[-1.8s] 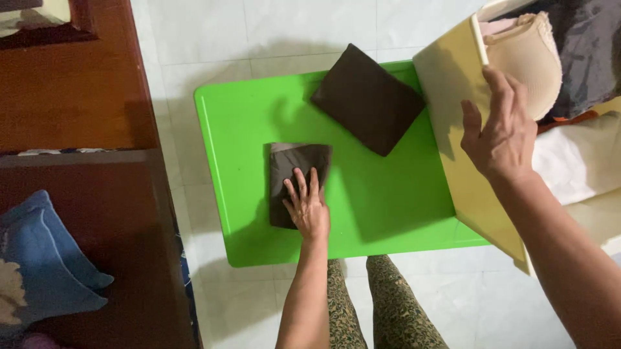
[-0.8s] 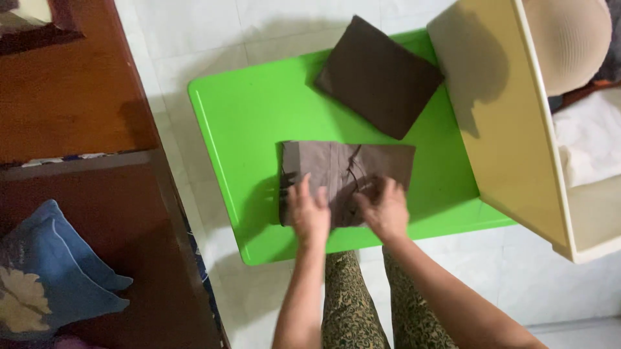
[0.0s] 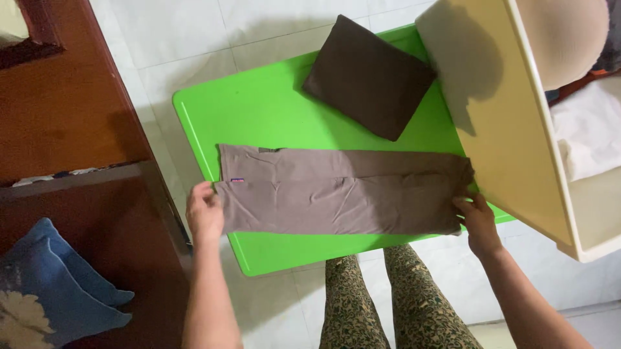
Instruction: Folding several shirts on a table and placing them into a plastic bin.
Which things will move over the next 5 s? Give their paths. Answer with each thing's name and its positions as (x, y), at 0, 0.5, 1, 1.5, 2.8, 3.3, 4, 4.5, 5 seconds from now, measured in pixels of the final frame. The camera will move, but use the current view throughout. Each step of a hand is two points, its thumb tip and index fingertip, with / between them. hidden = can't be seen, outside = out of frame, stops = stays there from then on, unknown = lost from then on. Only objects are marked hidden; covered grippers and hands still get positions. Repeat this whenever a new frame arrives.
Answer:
taupe printed T-shirt: (342, 191) (346, 189) (341, 189) (336, 203) (340, 207) (337, 201) (331, 180) stops
left hand: (221, 198)/(213, 187) (264, 191)/(263, 166) (241, 218)/(246, 212) (249, 217)/(243, 215) (236, 167)/(224, 159) (222, 142)/(213, 135) (298, 132)/(280, 111) (288, 125)/(274, 101) (290, 120)/(275, 95)
right hand: (453, 199)/(461, 187) (413, 193)/(422, 160) (432, 225)/(428, 221) (417, 235)/(417, 227) (436, 186)/(434, 163) (429, 188)/(435, 163) (399, 161)/(412, 137) (403, 160)/(419, 133) (403, 158)/(419, 132)

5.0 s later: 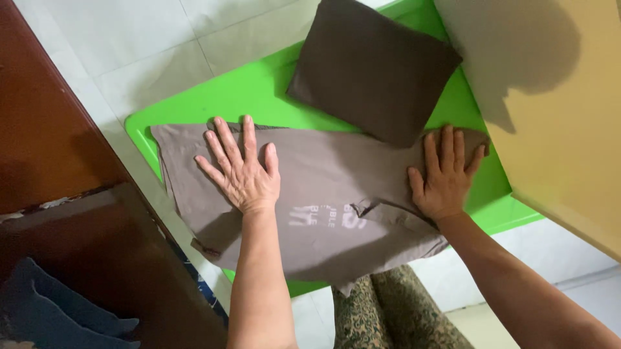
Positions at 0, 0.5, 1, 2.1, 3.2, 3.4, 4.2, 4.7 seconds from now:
left hand: (272, 142)/(249, 117) (274, 141)/(252, 116) (273, 142)/(250, 117) (204, 190)/(207, 185) (189, 115)/(179, 115) (180, 114)/(172, 126) (267, 143)/(244, 117) (267, 142)/(244, 115)
right hand: (410, 166)/(426, 134) (412, 167)/(427, 134) (414, 166)/(430, 133) (419, 173)/(443, 139) (424, 191)/(440, 176) (416, 163)/(438, 135) stops

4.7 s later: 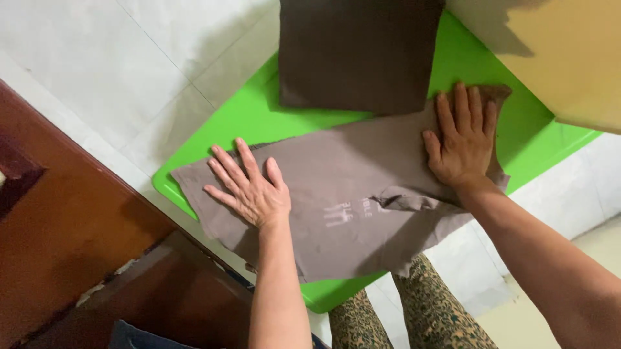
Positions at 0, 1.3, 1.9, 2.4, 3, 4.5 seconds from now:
taupe printed T-shirt: (344, 194) (347, 194) (343, 186) (340, 183) (344, 183) (346, 180)
left hand: (271, 158)/(241, 140) (245, 283)/(234, 280) (231, 243)/(215, 225) (208, 215)/(200, 214) (210, 205)/(200, 201) (220, 224)/(207, 202)
right hand: (424, 133)/(439, 93) (469, 244)/(464, 247) (489, 188)/(490, 154) (470, 142)/(467, 136) (455, 147)/(469, 118) (461, 175)/(460, 168)

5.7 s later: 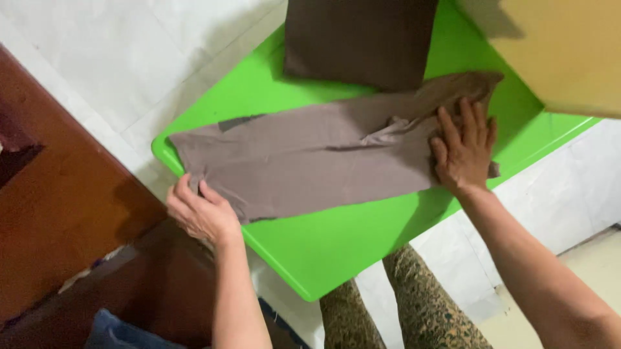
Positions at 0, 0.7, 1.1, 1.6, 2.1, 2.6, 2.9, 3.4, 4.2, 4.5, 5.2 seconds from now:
taupe printed T-shirt: (335, 155) (338, 145) (341, 144) (344, 140) (344, 140) (344, 140) (344, 140) (344, 140) (339, 153) (374, 168) (336, 164)
left hand: (207, 178)/(195, 171) (290, 140)/(258, 126) (295, 143)/(261, 124) (299, 146)/(265, 125) (300, 147)/(267, 128) (299, 145)/(264, 125) (298, 145)/(264, 125) (301, 137)/(267, 121) (299, 147)/(267, 130) (334, 167)/(302, 147) (266, 183)/(226, 180)
right hand: (434, 134)/(442, 107) (444, 117)/(475, 89) (427, 93)/(447, 58) (434, 91)/(459, 51) (434, 90)/(458, 52) (432, 89)/(455, 50) (432, 90)/(455, 53) (432, 93)/(452, 55) (439, 133)/(474, 120) (481, 153)/(506, 141) (389, 170)/(395, 133)

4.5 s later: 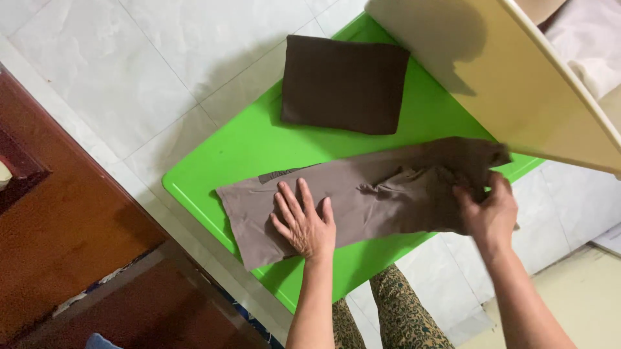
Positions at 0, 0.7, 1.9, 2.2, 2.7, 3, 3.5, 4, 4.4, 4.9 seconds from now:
taupe printed T-shirt: (361, 201) (329, 195) (367, 184) (364, 176) (367, 175) (385, 199) (548, 171) outside (594, 16) (572, 26)
left hand: (326, 199)/(299, 181) (267, 210)/(231, 207) (358, 190)/(350, 164) (321, 191)/(293, 177) (369, 217)/(357, 196) (421, 245)/(412, 230) (591, 24)/outside outside/(525, 6) (566, 14)/(515, 24) (573, 10)/(517, 21)
right hand: (452, 190)/(473, 181) (376, 202)/(380, 170) (368, 184)/(375, 155) (409, 188)/(446, 162) (379, 225)/(388, 181) (394, 218)/(399, 199) (598, 197)/(596, 153) outside outside (534, 12)/outside

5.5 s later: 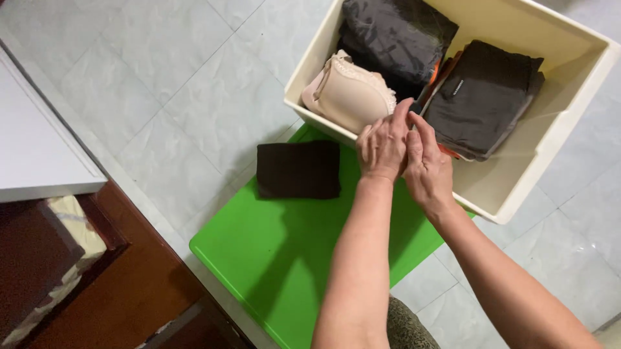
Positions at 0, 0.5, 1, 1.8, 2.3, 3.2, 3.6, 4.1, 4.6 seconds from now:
dark brown shirt: (298, 170) (298, 170) (291, 185) (280, 253) (275, 251) (291, 246) (308, 243) (329, 240) (309, 241)
left hand: (409, 121)/(408, 103) (298, 188)/(290, 208) (297, 199)/(285, 208) (278, 264)/(266, 269) (278, 256)/(267, 258) (288, 247)/(266, 235) (355, 257)/(347, 240) (303, 241)/(280, 232) (317, 253)/(295, 245)
right hand: (408, 136)/(406, 112) (370, 167)/(377, 159) (381, 162)/(389, 158) (387, 149)/(394, 144) (385, 146)/(395, 140) (361, 148)/(377, 132) (360, 241)/(373, 213) (373, 240)/(392, 217) (338, 258)/(341, 228)

